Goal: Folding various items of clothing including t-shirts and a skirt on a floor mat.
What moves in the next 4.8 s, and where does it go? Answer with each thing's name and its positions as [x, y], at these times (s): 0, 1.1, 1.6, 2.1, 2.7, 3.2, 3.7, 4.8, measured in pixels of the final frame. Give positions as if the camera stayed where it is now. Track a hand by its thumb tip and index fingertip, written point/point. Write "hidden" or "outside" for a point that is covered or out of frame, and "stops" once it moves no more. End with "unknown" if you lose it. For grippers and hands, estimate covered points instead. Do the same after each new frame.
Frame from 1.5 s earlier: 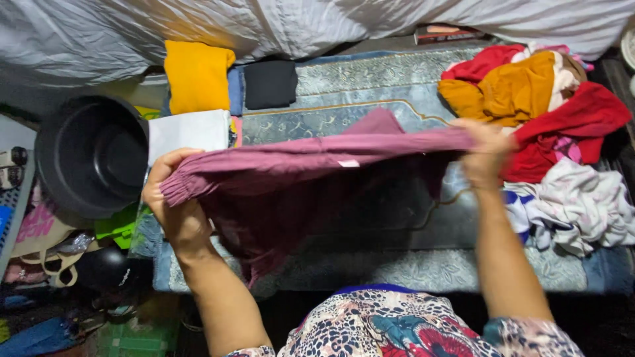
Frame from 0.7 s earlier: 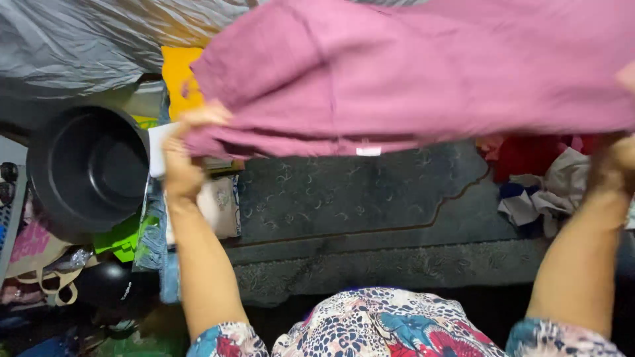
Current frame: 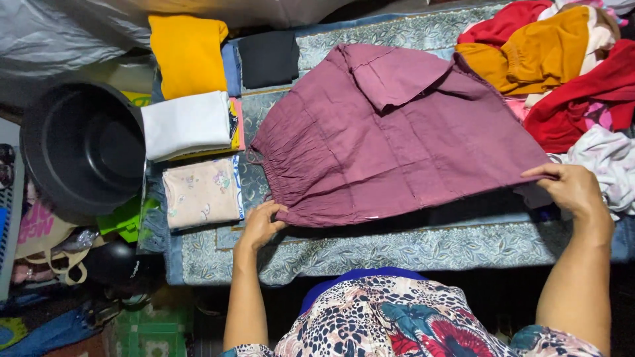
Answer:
mauve pants: [392, 144] [363, 157] [361, 152] [362, 153] [387, 168] [389, 170] [378, 173] [378, 176]
left hand: [284, 223]/[285, 209] [259, 203]/[243, 196] [251, 196]/[244, 191] [322, 197]/[311, 171] [323, 191]/[307, 181] [272, 175]/[283, 147] [263, 194]/[267, 176] [288, 191]/[284, 174]
right hand: [537, 183]/[527, 174] [463, 187]/[466, 174] [471, 147]/[480, 136] [359, 159]/[376, 136] [541, 141]/[550, 131] [511, 160]/[511, 155] [483, 178]/[487, 164] [491, 160]/[505, 155]

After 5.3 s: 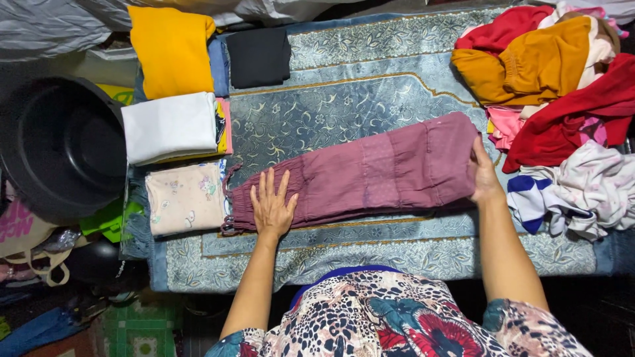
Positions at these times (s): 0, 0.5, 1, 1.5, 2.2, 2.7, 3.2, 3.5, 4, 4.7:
left hand: [296, 194]/[286, 170] [296, 196]/[286, 171] [295, 195]/[285, 170] [290, 192]/[276, 169] [334, 191]/[328, 164] [328, 187]/[317, 160] stops
right hand: [476, 139]/[455, 136] [498, 126]/[495, 120] [494, 166]/[499, 153] [417, 166]/[430, 143] [345, 189]/[343, 162] [412, 157]/[426, 133] [368, 170]/[371, 147] [396, 146]/[403, 124] [417, 138]/[430, 116] [387, 174]/[400, 146]

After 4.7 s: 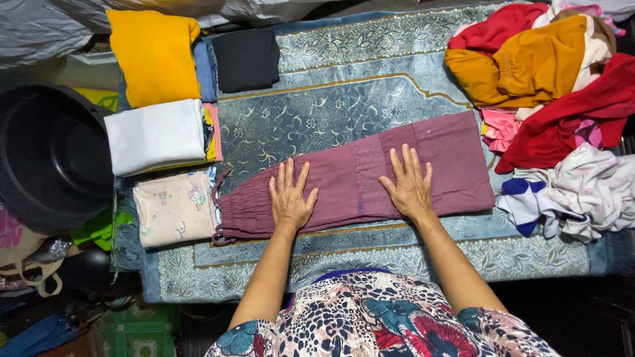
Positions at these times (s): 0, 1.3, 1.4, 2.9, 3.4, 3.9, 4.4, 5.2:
mauve pants: [357, 180] [358, 183] [360, 183] [357, 184] [354, 186] [353, 183] [373, 183] [397, 173]
left hand: [317, 191]/[307, 163] [344, 196]/[342, 170] [350, 199]/[347, 172] [284, 194]/[264, 176] [254, 197]/[236, 186] [252, 207]/[225, 202] [274, 194]/[261, 163] [356, 205]/[349, 170]
right hand: [380, 179]/[393, 150] [365, 188]/[370, 161] [365, 189]/[367, 162] [354, 194]/[352, 168] [353, 195]/[351, 168] [335, 195]/[341, 164] [339, 168]/[320, 168] [423, 167]/[433, 158]

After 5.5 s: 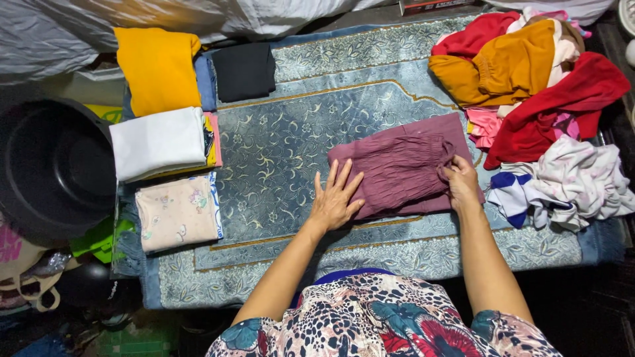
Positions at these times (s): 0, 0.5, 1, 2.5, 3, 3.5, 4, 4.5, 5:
mauve pants: [402, 171] [401, 168] [405, 166] [406, 167] [407, 167] [352, 179] [354, 182] [391, 172] [396, 166]
left hand: [361, 200]/[361, 170] [358, 162]/[344, 144] [380, 191]/[380, 160] [346, 167]/[328, 158] [348, 159]/[343, 148] [226, 194]/[229, 183] [236, 194]/[235, 175] [358, 195]/[357, 159] [363, 200]/[362, 164]
right hand: [439, 166]/[442, 153] [451, 162]/[458, 136] [455, 171]/[474, 151] [421, 150]/[450, 124] [410, 144]/[417, 137] [367, 141]/[342, 139] [340, 200]/[328, 193] [414, 166]/[406, 162] [426, 162]/[445, 140]

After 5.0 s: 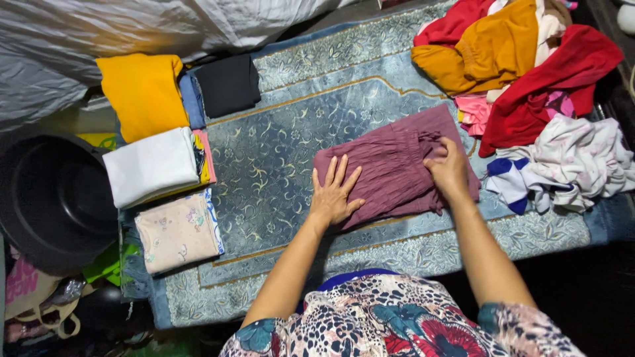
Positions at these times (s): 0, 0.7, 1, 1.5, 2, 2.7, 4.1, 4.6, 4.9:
mauve pants: [395, 167] [404, 168] [406, 170] [383, 183] [375, 180] [381, 206] [333, 201] [322, 202] [324, 202]
left hand: [365, 204]/[360, 168] [343, 166]/[333, 154] [339, 163]/[315, 157] [350, 195]/[347, 186] [372, 205]/[376, 180] [354, 200]/[345, 186] [315, 199]/[291, 192] [321, 202]/[309, 183] [306, 205]/[277, 205]
right hand: [425, 159]/[442, 136] [381, 165]/[387, 143] [382, 164]/[385, 144] [363, 178]/[347, 175] [407, 184]/[405, 163] [406, 179]/[416, 162] [361, 183]/[369, 153] [329, 197]/[328, 172] [349, 184]/[364, 157]

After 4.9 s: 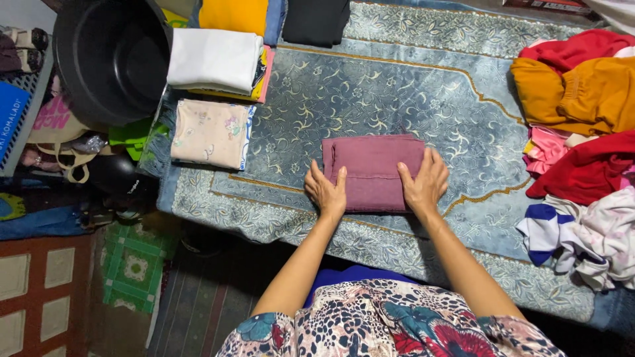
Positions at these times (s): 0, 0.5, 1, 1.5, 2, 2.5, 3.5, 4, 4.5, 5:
mauve pants: [373, 173] [344, 148] [337, 162] [313, 64] [315, 65] stops
white garment with faint pink print: [607, 228] [607, 228] [607, 228] [607, 228] [607, 228] [607, 228] [581, 200] [499, 162] [383, 146] [409, 175]
small blue and white garment: [542, 230] [542, 230] [542, 230] [542, 230] [542, 230] [542, 230] [542, 230] [542, 230] [526, 207] [604, 224]
left hand: [345, 169]/[316, 157] [320, 147]/[304, 127] [313, 170]/[293, 141] [293, 92]/[301, 74] [307, 102]/[300, 77] [366, 165]/[370, 135] [463, 199]/[468, 174] [497, 170]/[511, 136] [394, 177]/[387, 136] [386, 186]/[398, 175]
right hand: [396, 167]/[422, 148] [374, 155]/[394, 130] [375, 176]/[400, 144] [358, 100]/[354, 77] [357, 120]/[371, 96] [415, 163]/[434, 143] outside [620, 171]/[597, 150] [543, 218]/[548, 206] [448, 191]/[476, 167]

